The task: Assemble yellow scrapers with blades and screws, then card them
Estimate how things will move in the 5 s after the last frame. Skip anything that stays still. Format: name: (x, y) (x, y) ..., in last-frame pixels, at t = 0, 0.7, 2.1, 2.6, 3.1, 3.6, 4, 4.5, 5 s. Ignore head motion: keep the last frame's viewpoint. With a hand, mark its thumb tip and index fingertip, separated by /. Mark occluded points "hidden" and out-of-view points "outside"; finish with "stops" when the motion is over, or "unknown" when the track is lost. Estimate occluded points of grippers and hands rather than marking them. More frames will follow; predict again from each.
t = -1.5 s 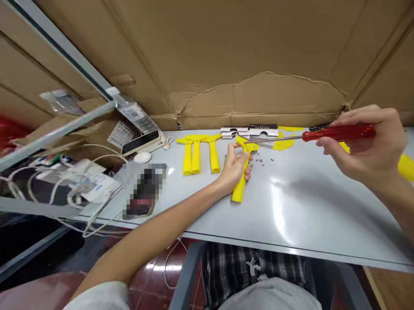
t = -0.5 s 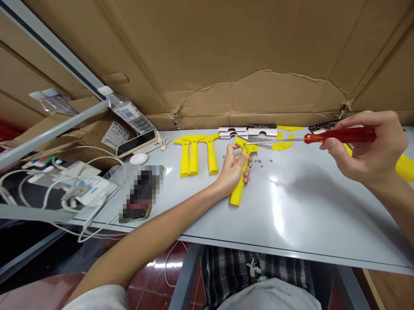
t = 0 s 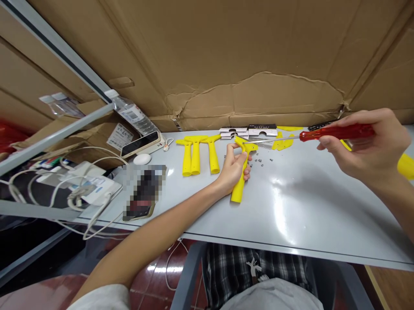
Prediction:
red-handled screwdriver: (308, 135) (309, 135) (320, 132) (320, 128) (319, 130) (311, 137) (310, 136) (306, 135) (315, 132)
left hand: (250, 150)/(242, 148) (250, 151)/(242, 149) (257, 156)/(248, 154) (256, 156)/(246, 153) (258, 157)/(249, 153) (252, 157)/(245, 152) (254, 156)/(245, 151) (252, 155)/(243, 151) (257, 155)/(246, 152)
right hand: (315, 143)/(339, 123) (316, 145)/(341, 115) (337, 128)/(362, 115) (332, 136)/(351, 108) (360, 125)/(351, 96) (329, 140)/(337, 122) (334, 130)/(336, 125) (319, 139)/(333, 121) (327, 136)/(341, 115)

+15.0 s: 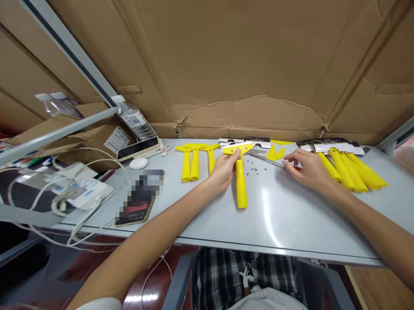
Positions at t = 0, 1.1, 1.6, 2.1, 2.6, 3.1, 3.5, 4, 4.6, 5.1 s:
red-handled screwdriver: (282, 166) (308, 171) stops
yellow scraper with blade: (240, 174) (273, 169) (273, 169) (273, 168) (275, 167) (275, 168) (276, 169) (276, 169) (286, 156) (309, 145)
black and white packaging card: (230, 142) (230, 142) (232, 140) (231, 136) (255, 157) (256, 157) (254, 156) (254, 160) (260, 164) (265, 175)
left hand: (245, 148)/(240, 158) (228, 138)/(227, 137) (226, 141)/(220, 134) (228, 138)/(222, 130) (249, 159)/(245, 146) (250, 158)/(247, 142) (252, 161)/(244, 139) (252, 166)/(242, 154) (255, 170)/(252, 162) (258, 185)/(257, 183)
right hand: (285, 164)/(284, 162) (269, 175)/(267, 169) (269, 176)/(266, 170) (269, 176)/(267, 170) (273, 173)/(267, 168) (273, 174)/(267, 167) (273, 175)/(268, 170) (273, 175)/(268, 170) (284, 164)/(280, 158) (297, 150)/(303, 149)

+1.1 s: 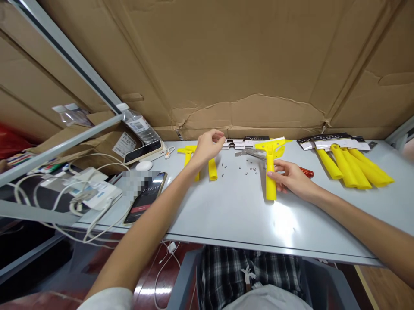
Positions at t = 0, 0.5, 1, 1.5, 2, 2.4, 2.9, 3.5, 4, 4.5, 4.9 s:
yellow scraper with blade: (270, 168) (271, 168) (271, 168) (273, 166) (273, 167) (273, 168) (273, 168) (283, 155) (305, 143) (289, 156) (283, 163)
black and white packaging card: (233, 141) (231, 140) (230, 136) (252, 157) (253, 157) (252, 156) (251, 160) (257, 164) (262, 174) (266, 176) (267, 175)
left hand: (225, 139)/(225, 137) (225, 141)/(220, 135) (226, 139)/(220, 131) (245, 159)/(242, 147) (246, 158)/(244, 142) (249, 161)/(241, 139) (249, 165)/(239, 154) (251, 169)/(249, 162) (254, 184)/(254, 183) (259, 181)/(263, 172) (263, 172)/(264, 168)
right hand: (265, 174)/(265, 168) (266, 175)/(265, 169) (266, 175)/(265, 169) (269, 172)/(266, 167) (269, 173)/(266, 166) (269, 174)/(266, 169) (269, 175)/(267, 169) (280, 163)/(278, 157) (292, 149)/(300, 147) (275, 163)/(279, 157) (269, 171)/(270, 164)

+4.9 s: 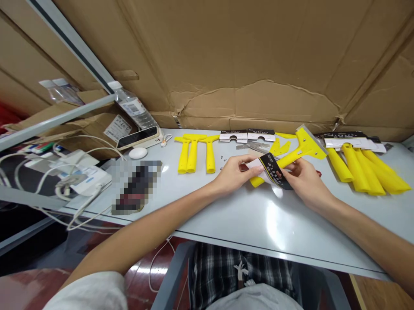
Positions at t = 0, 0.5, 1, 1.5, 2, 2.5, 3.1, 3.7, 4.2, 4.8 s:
yellow scraper with blade: (289, 159) (273, 147) (271, 166) (271, 177) (269, 199) (270, 205) (256, 222) (256, 191) (255, 188) (254, 194)
black and white packaging card: (270, 171) (264, 162) (282, 146) (281, 148) (266, 162) (256, 173) (254, 184) (255, 164) (252, 165) (248, 167)
left hand: (266, 169)/(267, 164) (264, 169)/(260, 149) (268, 193)/(254, 136) (270, 183)/(261, 143) (262, 166)/(253, 149) (252, 179)/(255, 171) (247, 188)/(250, 184) (249, 170)/(251, 163) (244, 210)/(243, 185) (245, 210)/(244, 186)
right hand: (273, 167)/(274, 160) (287, 166)/(270, 158) (282, 161)/(277, 158) (286, 158)/(289, 149) (268, 181)/(281, 151) (265, 183)/(270, 157) (266, 195)/(261, 185) (266, 185)/(263, 168) (266, 211)/(266, 184) (246, 178)/(256, 172)

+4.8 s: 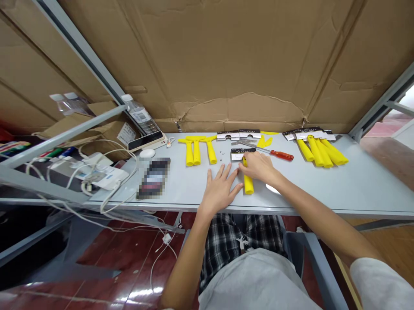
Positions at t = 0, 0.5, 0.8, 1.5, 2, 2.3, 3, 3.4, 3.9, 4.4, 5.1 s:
yellow scraper with blade: (247, 175) (275, 163) (304, 147) (308, 145) (309, 145) (309, 145) stops
black and white packaging card: (241, 155) (264, 145) (294, 132) (297, 130) (298, 132) (297, 132) (301, 130) stops
yellow scraper handle: (211, 149) (211, 149) (211, 149) (211, 149) (211, 149) (211, 149) (211, 149) (212, 151) (204, 150) (211, 135) (223, 148)
left hand: (241, 184)/(239, 169) (241, 184)/(239, 170) (241, 184)/(238, 170) (241, 184)/(238, 170) (241, 184)/(237, 170) (241, 184)/(237, 170) (233, 177)/(232, 170) (217, 141)/(211, 138) (210, 145)/(205, 136) (214, 137)/(216, 124) (225, 132)/(224, 130)
right hand: (240, 163)/(247, 160) (270, 150)/(271, 141) (297, 140)/(300, 130) (303, 139)/(307, 133) (308, 144)/(306, 134) (302, 141)/(307, 134) (268, 144)/(270, 143) (269, 146)/(270, 146) (269, 148)/(270, 149) (274, 148)/(276, 146) (276, 144)/(277, 145)

